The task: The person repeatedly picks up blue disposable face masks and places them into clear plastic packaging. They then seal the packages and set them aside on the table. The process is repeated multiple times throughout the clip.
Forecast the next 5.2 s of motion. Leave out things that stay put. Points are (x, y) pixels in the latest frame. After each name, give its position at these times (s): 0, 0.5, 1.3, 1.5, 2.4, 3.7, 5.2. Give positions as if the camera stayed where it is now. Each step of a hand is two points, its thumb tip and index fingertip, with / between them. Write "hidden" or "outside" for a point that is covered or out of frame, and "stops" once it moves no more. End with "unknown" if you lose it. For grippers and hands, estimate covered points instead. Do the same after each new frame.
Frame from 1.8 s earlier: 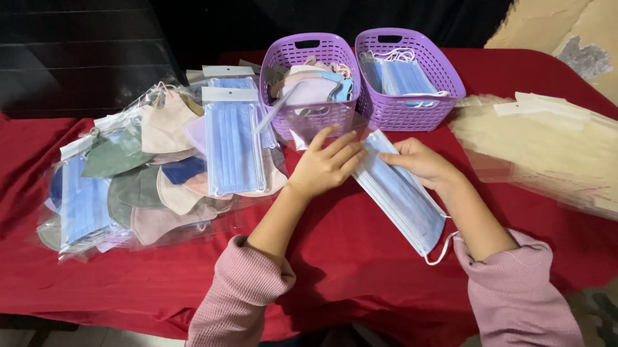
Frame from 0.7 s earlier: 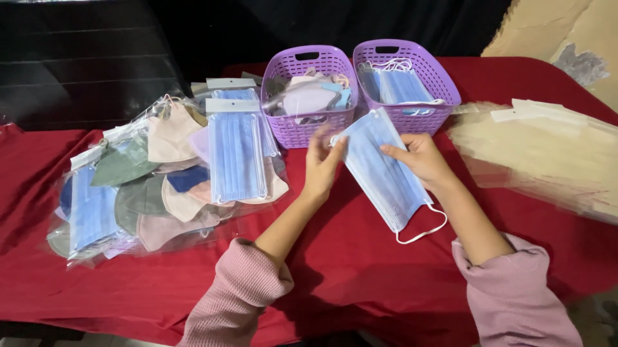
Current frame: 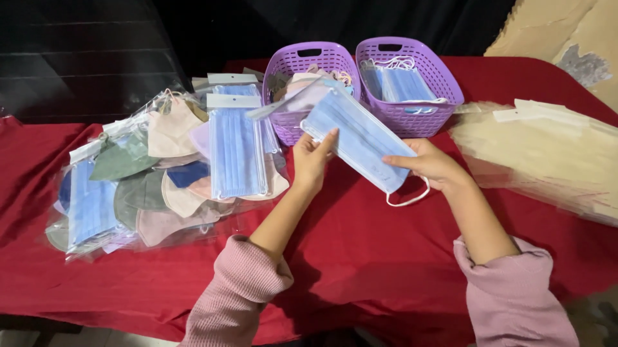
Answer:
blue disposable face mask: (356, 141) (359, 145) (342, 123) (338, 124) (334, 120) (344, 119) (362, 115)
clear plastic bag with white header: (335, 128) (337, 133) (325, 119) (328, 121) (325, 117) (336, 115) (360, 110)
left hand: (337, 126)/(332, 126) (342, 134)/(337, 136) (352, 137)/(347, 152) (359, 141)/(355, 157) (368, 158)/(361, 153) (372, 160)/(368, 154) (361, 157)/(369, 153)
right hand: (381, 159)/(382, 152) (376, 165)/(381, 161) (387, 147)/(389, 142) (386, 147)/(389, 144) (377, 145)/(377, 147) (398, 137)/(402, 136) (388, 145)/(392, 130)

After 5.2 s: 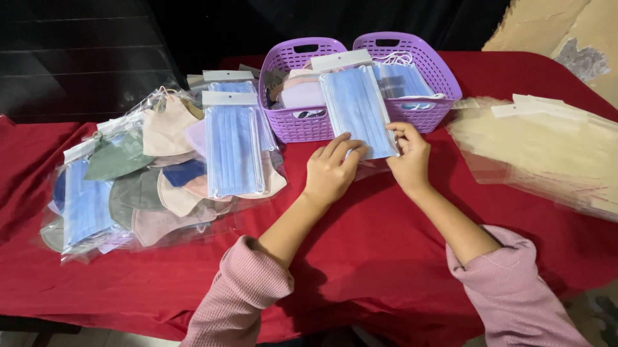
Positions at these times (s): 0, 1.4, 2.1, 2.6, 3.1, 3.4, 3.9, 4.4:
blue disposable face mask: (357, 113) (330, 97) (225, 116) (213, 122) (204, 114) (210, 115) stops
clear plastic bag with white header: (355, 108) (327, 89) (221, 111) (211, 118) (203, 109) (208, 110) stops
clear plastic bag with white header: hidden hidden hidden (483, 110) (480, 102) (433, 106) (375, 128) (344, 133)
left hand: (356, 155)/(364, 151) (342, 132)/(335, 132) (237, 138)/(202, 111) (273, 143)/(247, 130) (246, 132)/(245, 125) (315, 123)/(310, 116) (371, 171)/(369, 134) (333, 138)/(317, 122)
right hand: (384, 143)/(387, 128) (380, 136)/(377, 126) (461, 137)/(473, 139) (489, 108)/(483, 114) (501, 100)/(490, 90) (454, 107)/(443, 98) (394, 129)/(385, 122) (366, 149)/(358, 142)

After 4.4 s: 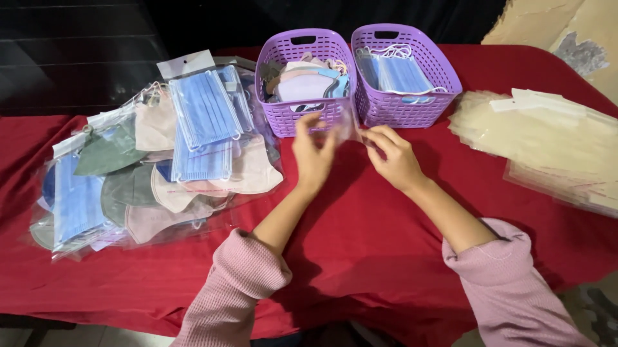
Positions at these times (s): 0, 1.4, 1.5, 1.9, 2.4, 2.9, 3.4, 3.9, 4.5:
blue disposable face mask: (402, 75) (401, 74) (404, 73) (411, 60) (426, 61) (427, 39) (342, 101) (389, 156) (383, 161)
clear plastic bag with white header: (346, 125) (343, 129) (340, 131) (349, 127) (345, 120) (339, 118) (344, 103) (444, 87) (411, 132)
left hand: (335, 130)/(318, 114) (347, 139)/(342, 117) (342, 131)/(336, 122) (338, 133)/(314, 121) (327, 127)/(313, 138) (323, 122)/(328, 109) (325, 110)/(337, 116) (377, 155)/(362, 174) (376, 160)/(360, 176)
right hand: (368, 142)/(360, 134) (419, 106)/(435, 94) (419, 95)/(445, 68) (440, 61)/(445, 66) (461, 71)/(468, 64) (459, 56)/(459, 56) (417, 107)/(402, 114) (436, 120)/(474, 70) (410, 127)/(423, 94)

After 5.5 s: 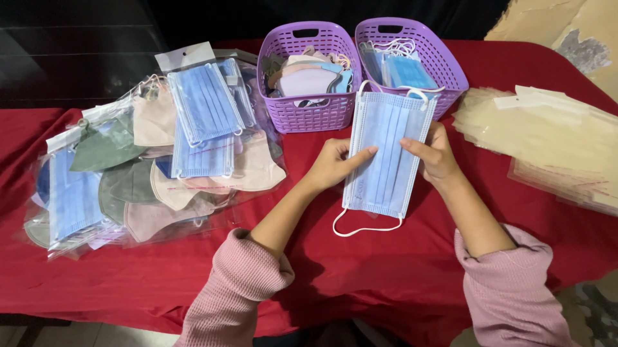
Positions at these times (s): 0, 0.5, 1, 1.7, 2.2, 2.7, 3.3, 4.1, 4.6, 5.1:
blue disposable face mask: (387, 153) (388, 157) (381, 147) (407, 171) (399, 159) (394, 161) (389, 171) (385, 180) (391, 174) (387, 169)
clear plastic bag with white header: hidden hidden hidden (342, 107) (344, 110) (345, 110) (362, 106) (381, 117) (378, 123) (368, 120)
left hand: (380, 150)/(360, 167) (379, 156)/(360, 173) (377, 138)/(367, 156) (336, 117)/(320, 90) (343, 118)/(328, 90) (348, 121)/(330, 92) (351, 126)/(337, 95) (362, 134)/(353, 99) (363, 137)/(356, 104) (363, 133)/(350, 97)
right hand: (396, 142)/(402, 125) (433, 127)/(434, 78) (389, 129)/(392, 117) (398, 142)/(399, 137) (395, 127)/(401, 121) (391, 131)/(396, 125) (383, 139)/(387, 131) (375, 146)/(373, 146) (386, 124)/(383, 127) (381, 130)/(380, 136)

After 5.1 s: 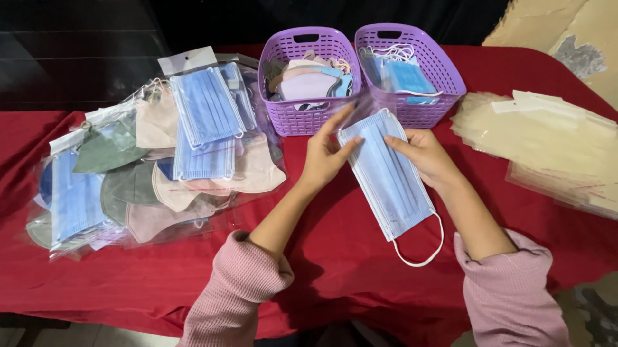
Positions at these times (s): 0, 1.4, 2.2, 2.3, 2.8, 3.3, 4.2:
blue disposable face mask: (386, 173) (372, 136) (356, 107) (353, 103) (344, 98) (340, 94) (328, 76)
clear plastic bag with white header: (367, 125) (351, 111) (337, 94) (335, 92) (328, 85) (327, 74) (322, 67)
left hand: (362, 138)/(349, 103) (346, 127)/(328, 98) (355, 136)/(346, 111) (359, 140)/(353, 117) (361, 141)/(355, 117) (355, 143)/(354, 118) (354, 139)/(349, 110)
right hand: (380, 135)/(379, 141) (385, 137)/(384, 134) (381, 143)/(388, 129) (381, 140)/(389, 126) (391, 129)/(402, 123) (384, 138)/(384, 137) (378, 140)/(379, 127)

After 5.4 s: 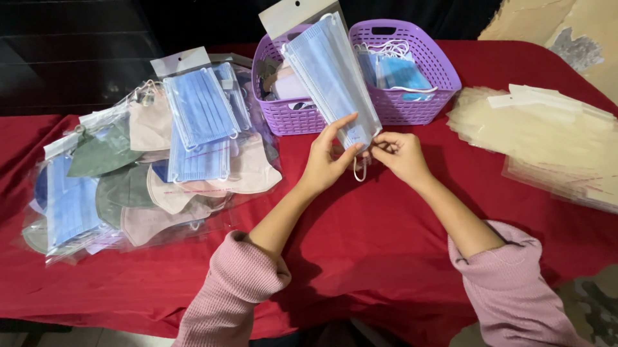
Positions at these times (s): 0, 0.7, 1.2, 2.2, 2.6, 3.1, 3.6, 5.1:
blue disposable face mask: (332, 84) (352, 110) (358, 115) (359, 117) (360, 111) (255, 64) (231, 110) (234, 113)
clear plastic bag with white header: (327, 74) (349, 105) (355, 109) (356, 110) (359, 103) (246, 59) (230, 104) (233, 108)
left hand: (359, 145)/(354, 114) (371, 171)/(363, 130) (382, 171)/(356, 121) (375, 168)/(358, 120) (373, 156)/(371, 151) (294, 112)/(258, 97) (230, 139)/(207, 127) (336, 157)/(331, 119)
right hand: (367, 150)/(368, 141) (387, 136)/(380, 117) (387, 142)/(387, 127) (391, 137)/(382, 131) (378, 137)/(384, 138) (428, 99)/(430, 100) (516, 150)/(520, 139) (397, 105)/(419, 98)

